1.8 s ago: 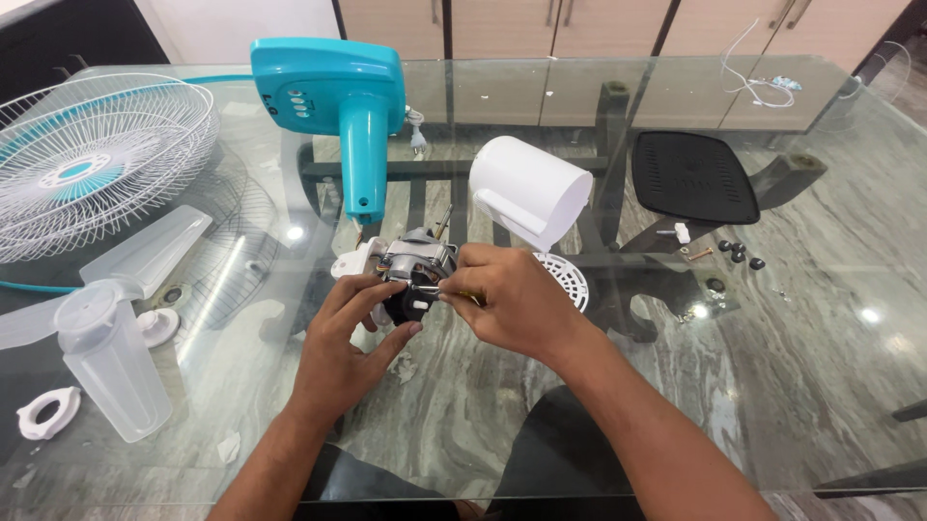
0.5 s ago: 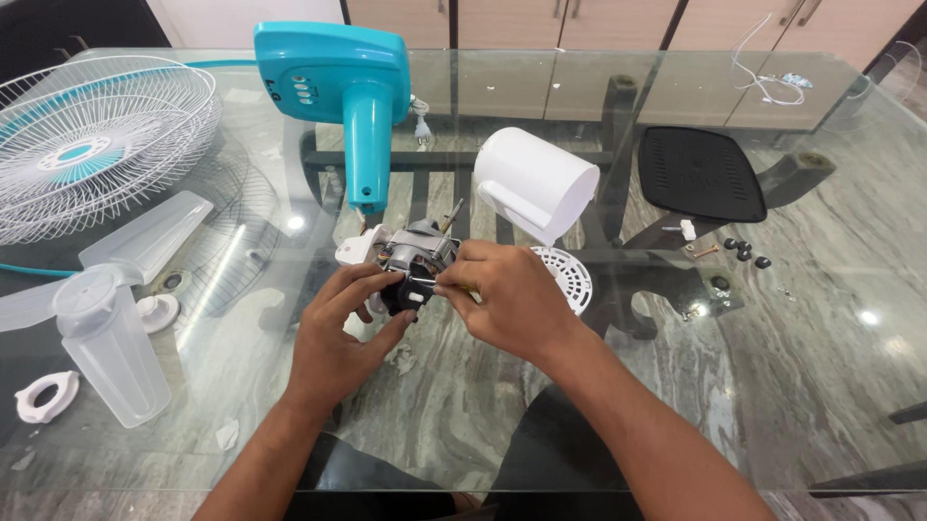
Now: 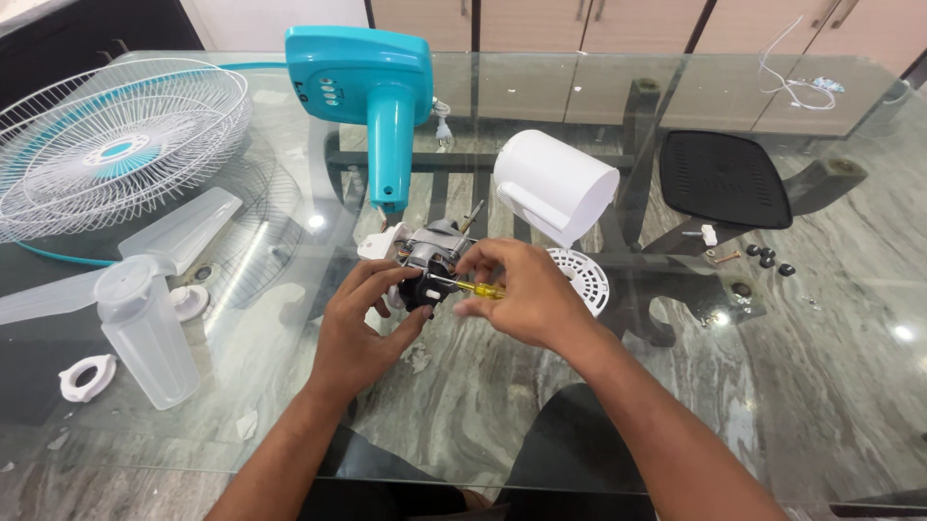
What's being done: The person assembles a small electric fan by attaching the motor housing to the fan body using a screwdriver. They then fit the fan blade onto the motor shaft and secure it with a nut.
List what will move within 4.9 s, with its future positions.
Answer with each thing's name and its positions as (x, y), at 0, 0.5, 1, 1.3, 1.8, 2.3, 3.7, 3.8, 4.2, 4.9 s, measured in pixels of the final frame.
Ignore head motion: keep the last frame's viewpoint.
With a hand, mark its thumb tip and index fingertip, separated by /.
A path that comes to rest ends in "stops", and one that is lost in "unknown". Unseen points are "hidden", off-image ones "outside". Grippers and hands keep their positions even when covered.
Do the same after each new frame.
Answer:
yellow-handled screwdriver: (475, 288) (452, 282) (460, 285) (451, 282) (469, 284) (449, 283) (564, 216) (571, 205) (634, 182) (552, 230)
left hand: (427, 315)/(418, 272) (424, 315)/(417, 270) (424, 314)/(416, 271) (424, 313)/(417, 270) (424, 314)/(416, 271) (423, 313)/(416, 269) (405, 304)/(390, 259) (402, 301)/(388, 257) (391, 286)/(362, 251) (362, 287)/(349, 244)
right hand: (458, 313)/(466, 279) (455, 285)/(465, 287) (457, 295)/(460, 283) (453, 284)/(456, 283) (453, 292)/(454, 278) (449, 278)/(449, 292) (540, 194)/(539, 203) (557, 179)/(555, 188) (612, 158)/(616, 184) (521, 213)/(533, 220)

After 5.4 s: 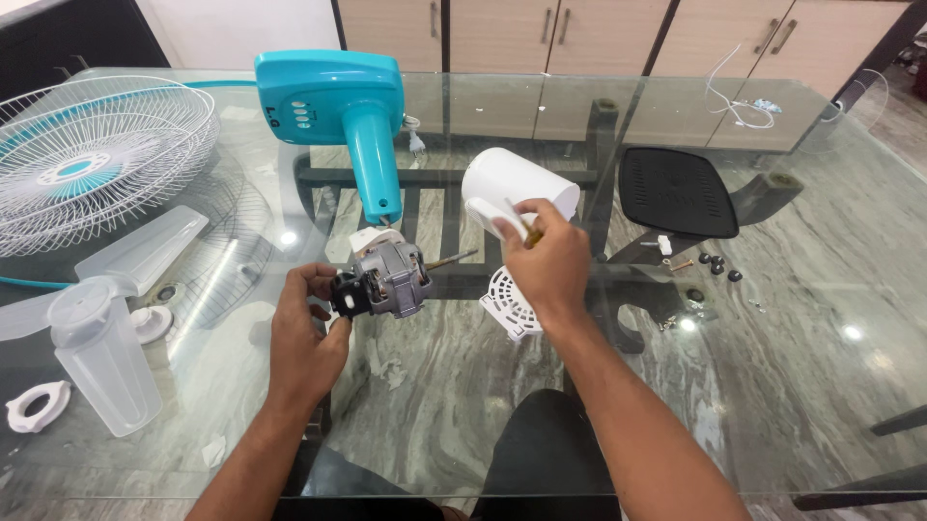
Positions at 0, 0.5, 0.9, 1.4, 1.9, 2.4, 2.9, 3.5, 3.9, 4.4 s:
yellow-handled screwdriver: (529, 232) (567, 217) (552, 211) (552, 228) (546, 217) (534, 218) stops
metal fan motor with shaft: (388, 279) (395, 282) (394, 280) (393, 284) (393, 284) (393, 283) (408, 299) stops
white cylindrical motor housing: (517, 191) (518, 196) (508, 196) (485, 185) (495, 205) (491, 203) (481, 207) (475, 211) (479, 208) (478, 126)
left hand: (340, 317)/(330, 274) (316, 313)/(324, 283) (352, 300)/(343, 267) (395, 326)/(358, 271) (395, 328)/(358, 284) (389, 323)/(357, 278) (385, 340)/(376, 287) (347, 339)/(382, 299) stops
right hand: (493, 220)/(512, 209) (539, 205)/(577, 197) (531, 202)/(529, 204) (542, 196)/(536, 206) (518, 205)/(523, 215) (513, 204)/(515, 215) (513, 207)/(512, 217) (504, 214)/(503, 217) (511, 208)/(508, 214) (504, 209)/(500, 207)

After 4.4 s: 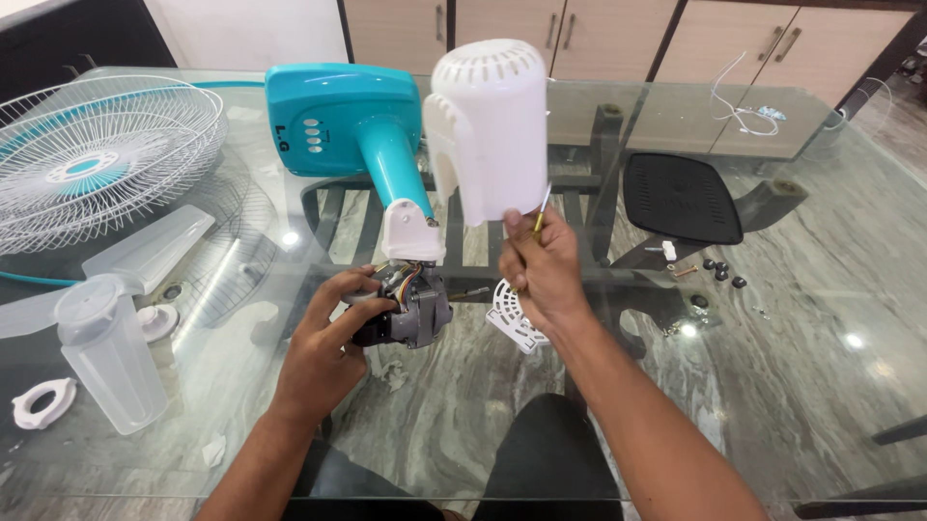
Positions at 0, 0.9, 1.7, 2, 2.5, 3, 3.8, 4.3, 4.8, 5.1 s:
yellow-handled screwdriver: (539, 224) (464, 279) (455, 273) hidden hidden hidden hidden hidden hidden hidden
metal fan motor with shaft: (413, 305) (409, 318) (410, 308) (399, 314) (390, 321) (389, 322) (403, 310) (425, 282) (433, 291) (435, 297)
white cylindrical motor housing: (488, 133) (350, 242) (298, 264) (290, 252) (268, 276) (262, 277) (275, 291) (328, 301) (374, 315) (377, 314)
left hand: (351, 344)/(389, 305) (356, 335)/(331, 277) (321, 316)/(322, 287) (297, 284)/(307, 263) (259, 284)/(288, 292) (263, 290)/(251, 278) (287, 337)/(181, 272) (312, 314)/(286, 302) (398, 365)/(319, 273) (404, 359)/(328, 272)
right hand: (511, 215)/(507, 213) (423, 286)/(416, 265) (393, 342)/(426, 250) (418, 369)/(425, 268) (400, 379)/(410, 262) (400, 355)/(407, 270) (414, 351)/(411, 256) (418, 326)/(440, 239) (416, 333)/(420, 251) (417, 334)/(421, 254)

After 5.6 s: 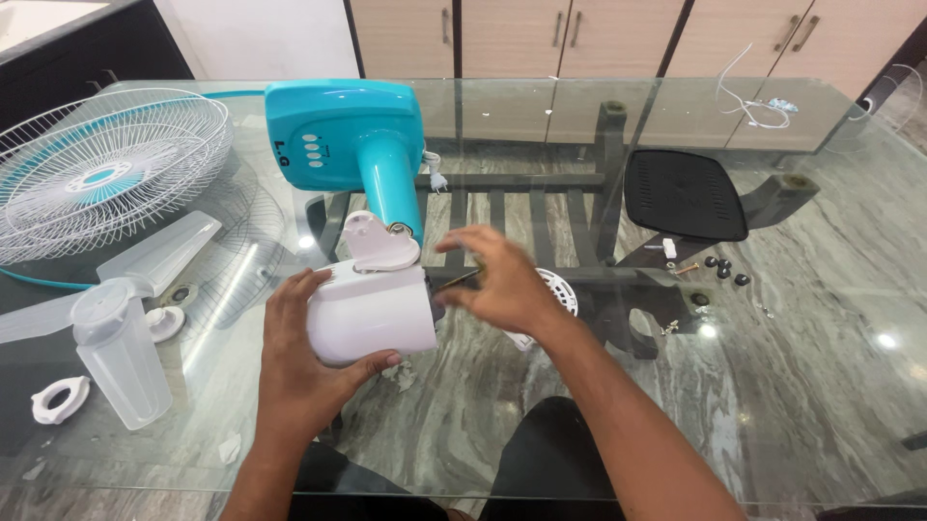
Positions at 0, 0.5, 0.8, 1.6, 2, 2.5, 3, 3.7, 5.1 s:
yellow-handled screwdriver: (478, 268) (492, 271) (487, 277) (490, 278) (489, 278) (471, 274) (465, 211) (438, 199) hidden
metal fan motor with shaft: (436, 297) (444, 296) (443, 299) (449, 298) (450, 301) (427, 298) (414, 264) hidden (413, 247)
white cylindrical motor housing: (371, 313) (373, 316) (366, 318) (374, 326) (373, 326) (357, 320) (353, 292) (363, 277) (360, 285)
teal fan base with neck: (356, 148) (356, 148) (356, 148) (356, 148) (356, 148) (356, 148) (356, 148) (386, 83) (282, 7)
left hand: (397, 361)/(323, 274) (406, 367)/(326, 279) (354, 317)/(305, 258) (361, 274)/(367, 207) (367, 271)/(375, 215) (365, 296)/(323, 210) (380, 293)/(314, 206) (356, 241)/(328, 235) (354, 246)/(333, 233)
right hand: (440, 307)/(441, 252) (464, 287)/(466, 293) (456, 294)/(462, 299) (459, 290)/(464, 295) (459, 292)/(468, 297) (437, 291)/(445, 297) (425, 196)/(433, 224) (379, 129)/(386, 165) (289, 185)/(289, 117)

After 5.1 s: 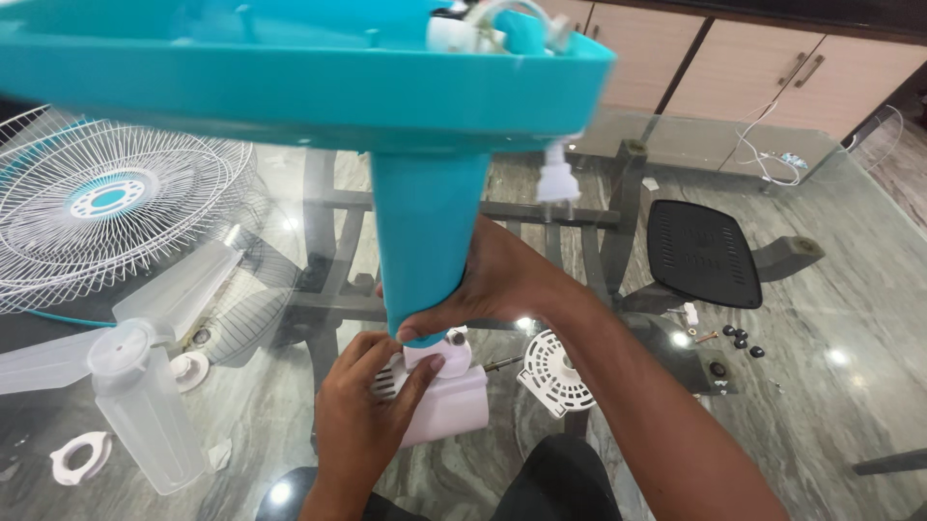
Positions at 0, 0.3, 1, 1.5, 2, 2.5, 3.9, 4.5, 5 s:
yellow-handled screwdriver: hidden hidden hidden (503, 330) (499, 307) (472, 286) (497, 337) (500, 339) (497, 347)
white cylindrical motor housing: (442, 402) (444, 401) (444, 401) (436, 401) (433, 397) (419, 377) (413, 381) (412, 374) (421, 378)
teal fan base with neck: (384, 123) (340, 131) (369, 126) (444, 95) (600, 94) (475, 161) (449, 168) stops
left hand: (437, 363)/(414, 343) (439, 362)/(415, 344) (438, 361)/(406, 355) (432, 357)/(409, 337) (427, 353)/(409, 334) (411, 320)/(406, 306) (411, 310)/(397, 286) (423, 305)/(411, 293) (436, 315)/(410, 299)
right hand: (407, 340)/(395, 251) (408, 348)/(391, 261) (401, 339)/(408, 267) (419, 300)/(420, 248) (448, 231)/(460, 210) (433, 214)/(443, 234) (444, 376)/(445, 287) (449, 363)/(454, 287) (453, 355)/(451, 294)

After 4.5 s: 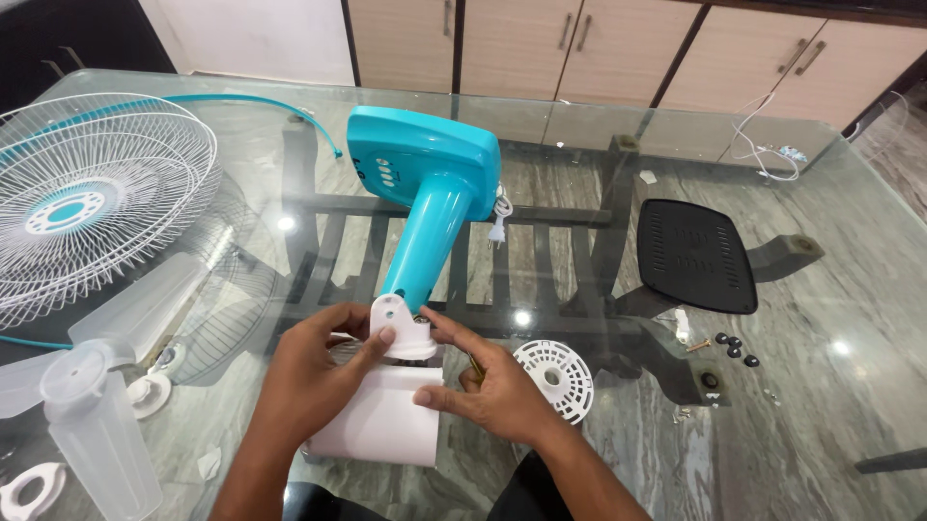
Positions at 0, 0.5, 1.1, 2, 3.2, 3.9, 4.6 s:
yellow-handled screwdriver: (477, 369) (473, 377) (515, 355) hidden (560, 288) hidden hidden
metal fan motor with shaft: hidden hidden (452, 407) (420, 407) (313, 392) (274, 313) (301, 377)
white cylindrical motor housing: (380, 412) (388, 417) (375, 417) (360, 365) (312, 336) (276, 267) (315, 384)
round white slotted motor cover: (553, 381) (553, 381) (553, 381) (553, 381) (553, 381) (553, 381) (466, 382)
left hand: (390, 334)/(379, 320) (403, 347)/(374, 330) (343, 353)/(338, 336) (386, 454)/(273, 345) (358, 464)/(335, 464) (295, 351)/(292, 339) (273, 309)/(292, 312)
right hand: (419, 400)/(426, 312) (423, 390)/(423, 319) (466, 341)/(465, 307) (428, 348)/(434, 333) (501, 324)/(538, 296) (471, 282)/(504, 254) (463, 339)/(489, 318)

